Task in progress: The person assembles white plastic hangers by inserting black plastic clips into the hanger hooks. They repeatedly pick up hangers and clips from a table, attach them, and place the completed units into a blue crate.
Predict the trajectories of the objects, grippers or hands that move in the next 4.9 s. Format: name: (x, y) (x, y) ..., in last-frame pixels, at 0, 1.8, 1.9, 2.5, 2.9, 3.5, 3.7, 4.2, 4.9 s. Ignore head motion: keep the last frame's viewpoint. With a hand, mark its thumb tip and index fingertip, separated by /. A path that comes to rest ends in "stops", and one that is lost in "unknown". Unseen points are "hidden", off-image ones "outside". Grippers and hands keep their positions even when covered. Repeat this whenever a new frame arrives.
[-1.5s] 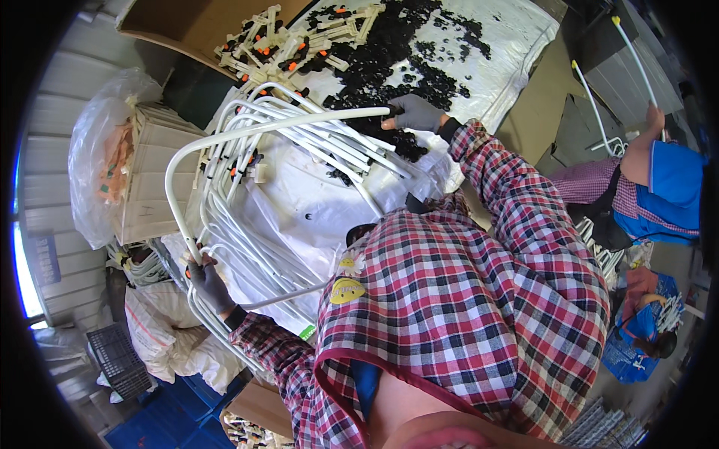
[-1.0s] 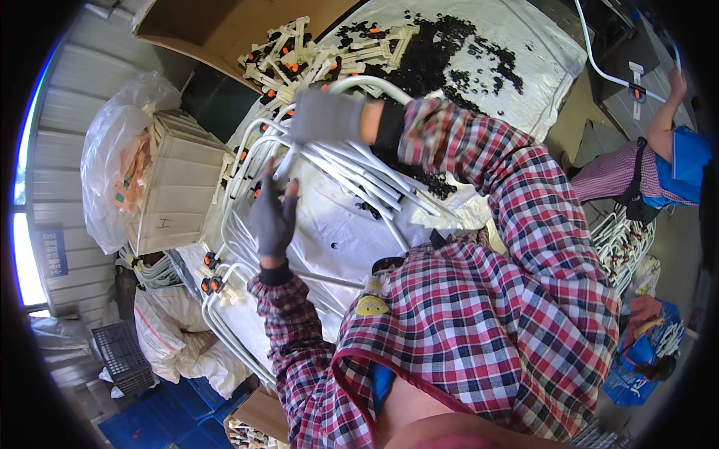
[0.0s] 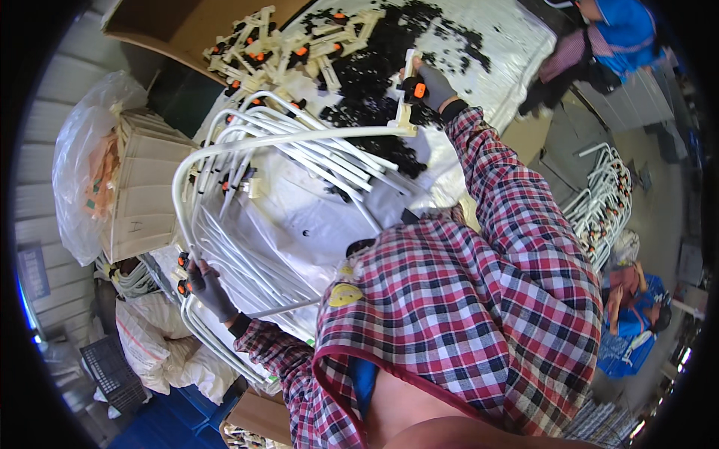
white U-shaped tube: (190, 247) (242, 143) (243, 146) (221, 158) (189, 217) (183, 234) (191, 197) (180, 207) (244, 122)
cream clamp with black-orange lock: (411, 90) (343, 38) (343, 40) (264, 127) (193, 244) (192, 268) (193, 226) (182, 234) (224, 143)
small black plastic clip: hidden hidden hidden hidden hidden hidden (403, 114) (398, 101) (314, 33)
left hand: (201, 261)/(199, 253) (238, 177)/(214, 149) (242, 174)/(216, 145) (282, 151)/(276, 140) (200, 239)/(190, 227) (199, 265)/(188, 254) (202, 224)/(195, 221) (193, 233)/(185, 222) (234, 156)/(233, 132)
right hand: (416, 57)/(405, 64) (336, 68)/(333, 70) (332, 53)/(328, 59) (273, 128)/(232, 97) (382, 79)/(377, 76) (377, 97)/(384, 98) (397, 98)/(397, 107) (394, 108)/(389, 109) (308, 44)/(313, 22)

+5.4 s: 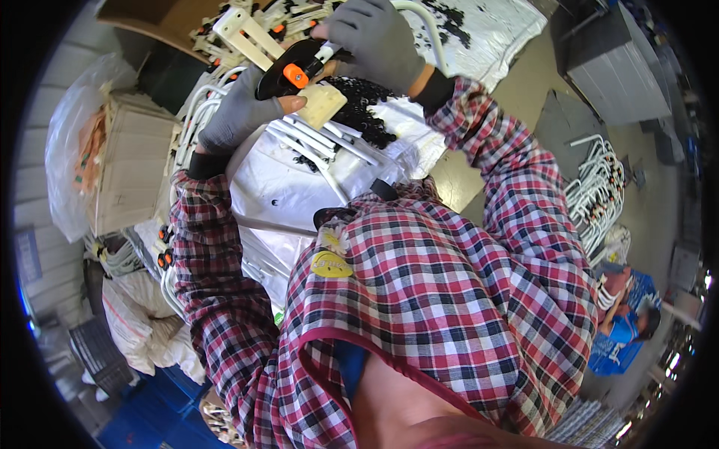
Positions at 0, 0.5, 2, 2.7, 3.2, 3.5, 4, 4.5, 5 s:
white U-shaped tube: (322, 55) (319, 60) (225, 151) (219, 154) (218, 156) (223, 133) (169, 378) (165, 305) (170, 312)
cream clamp with black-orange lock: (289, 71) (274, 86) (240, 95) (234, 97) (236, 93) (235, 91) (175, 234) (166, 287) (170, 297)
left hand: (300, 102)/(292, 63) (289, 125)/(283, 64) (249, 103)/(267, 68) (249, 103)/(264, 74) (257, 105)/(259, 73) (224, 173)/(210, 138) (194, 261)/(150, 287) (224, 284)/(214, 282) (212, 233)/(198, 238)
right hand: (316, 52)/(326, 34) (405, 102)/(410, 96) (286, 70)/(271, 53) (286, 75)/(270, 61) (279, 68)/(292, 47) (362, 43)/(372, 28) (288, 179)/(282, 171) (343, 135)/(341, 131) (340, 160)/(338, 142)

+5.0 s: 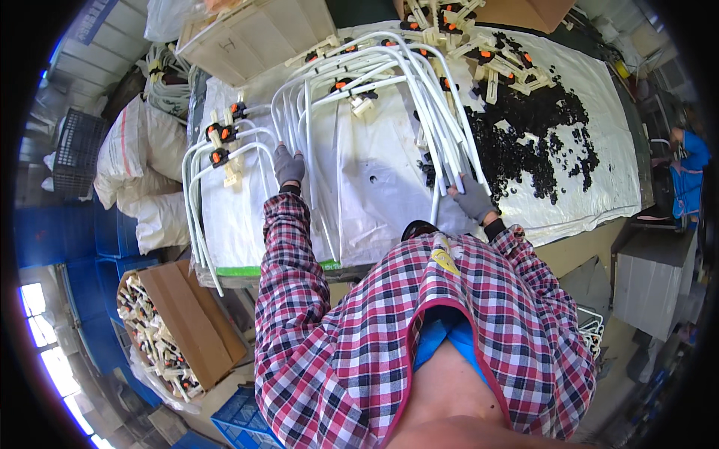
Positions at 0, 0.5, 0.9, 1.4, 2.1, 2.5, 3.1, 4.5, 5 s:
white U-shaped tube: (335, 54) (297, 42) outside (399, 67) (252, 122) (289, 105) (308, 105) (255, 121) (342, 76)
cream clamp with black-orange lock: hidden hidden hidden hidden hidden hidden hidden (522, 151) (492, 68)
small black plastic clip: hidden hidden hidden hidden (512, 142) (512, 165) (519, 167) hidden hidden
left hand: (296, 151)/(278, 144) (247, 145)/(254, 153) (207, 163)/(212, 151) (402, 80)/(399, 67) (254, 167)/(259, 165) (286, 120)/(289, 119) (298, 132)/(289, 111) (260, 141)/(260, 135) (358, 93)/(345, 62)
right hand: (449, 191)/(456, 178) (464, 183)/(474, 167) (494, 158)/(476, 155) (535, 164)/(517, 173) (501, 139)/(511, 146) (505, 166)/(499, 159) (514, 176)/(503, 180) (540, 133)/(536, 129) (482, 86)/(485, 72)

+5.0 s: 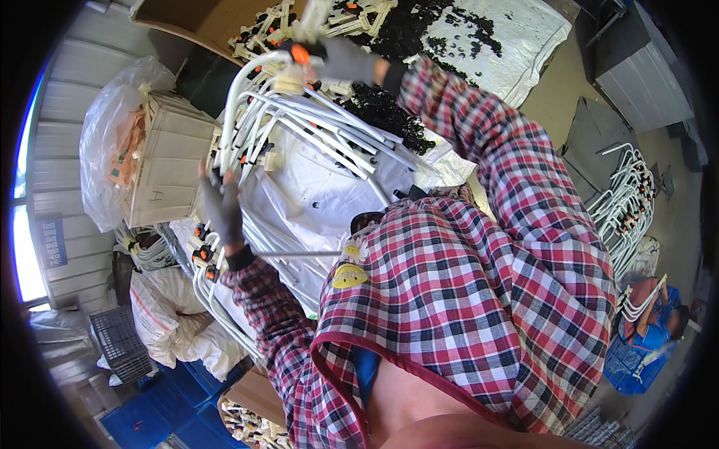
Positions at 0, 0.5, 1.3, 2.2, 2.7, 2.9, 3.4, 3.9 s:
white U-shaped tube: (225, 159) (281, 96) (206, 203) (202, 188) (241, 176) (264, 160) (337, 79) (308, 75)
cream clamp with black-orange lock: (300, 52) (263, 124) (210, 226) (199, 211) (259, 122) (280, 108) (307, 97) (281, 98)
small black plastic clip: hidden hidden (406, 83) (405, 97) (285, 103) hidden hidden hidden
left hand: (228, 173)/(205, 160) (272, 138)/(265, 125) (218, 224)/(218, 226) (209, 210)/(210, 201) (266, 143)/(271, 117) (291, 132)/(291, 85) (318, 126)/(317, 79) (287, 121)/(288, 88)
right hand: (301, 76)/(303, 57) (293, 41)/(285, 27) (399, 94)/(401, 81) (403, 110)/(403, 104) (297, 101)/(290, 86) (314, 87)/(303, 74) (430, 127)/(423, 119) (428, 124)/(425, 119)

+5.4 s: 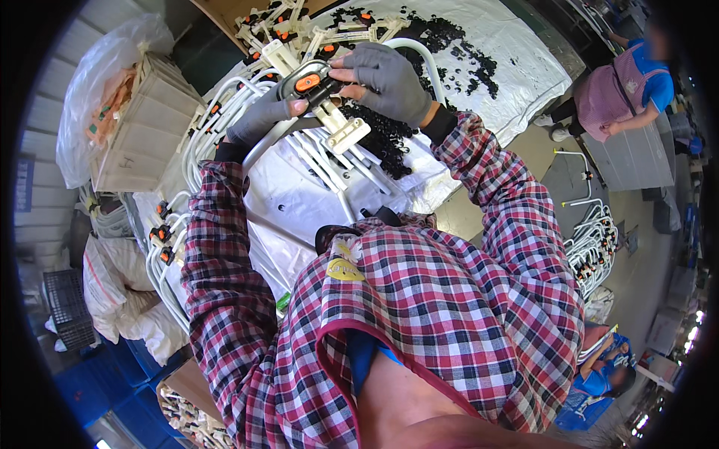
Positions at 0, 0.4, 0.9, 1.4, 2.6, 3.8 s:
white U-shaped tube: (281, 128) (270, 133) (325, 80) (277, 89) (164, 263) (164, 263)
cream clamp with black-orange lock: (309, 85) (302, 94) (296, 94) (309, 52) (175, 248) (175, 248)
white U-shaped tube: hidden hidden hidden hidden (209, 107) (175, 123)
left hand: (308, 100)/(319, 75) (317, 114)/(324, 79) (287, 140)/(290, 106) (246, 223)/(211, 218) (238, 238)/(226, 235) (235, 261)/(228, 261)
right hand: (342, 92)/(332, 71) (335, 92)/(350, 79) (400, 85)/(405, 84) (426, 129)/(424, 143) (363, 160)/(361, 158) (309, 120)/(309, 103)

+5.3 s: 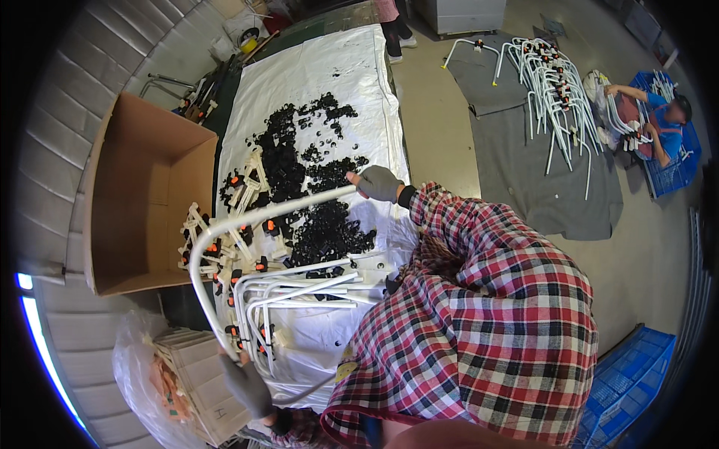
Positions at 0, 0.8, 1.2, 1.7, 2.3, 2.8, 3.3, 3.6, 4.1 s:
white U-shaped tube: (230, 354) (246, 386) (247, 381) (246, 385) (243, 378) (246, 381) (282, 424) (288, 432) (291, 425)
left hand: (235, 358)/(223, 351) (255, 391)/(261, 390) (256, 386)/(259, 383) (251, 384)/(246, 382) (249, 383)/(245, 377) (251, 384)/(250, 380) (288, 425)/(287, 421) (298, 432)/(297, 430) (298, 425)/(296, 422)
right hand: (348, 176)/(371, 197) (325, 202)/(345, 215) (327, 200)/(349, 215) (320, 203)/(339, 217) (322, 202)/(340, 216) (322, 204)/(339, 218) (349, 175)/(351, 173) (305, 192)/(297, 188) (327, 202)/(322, 194)

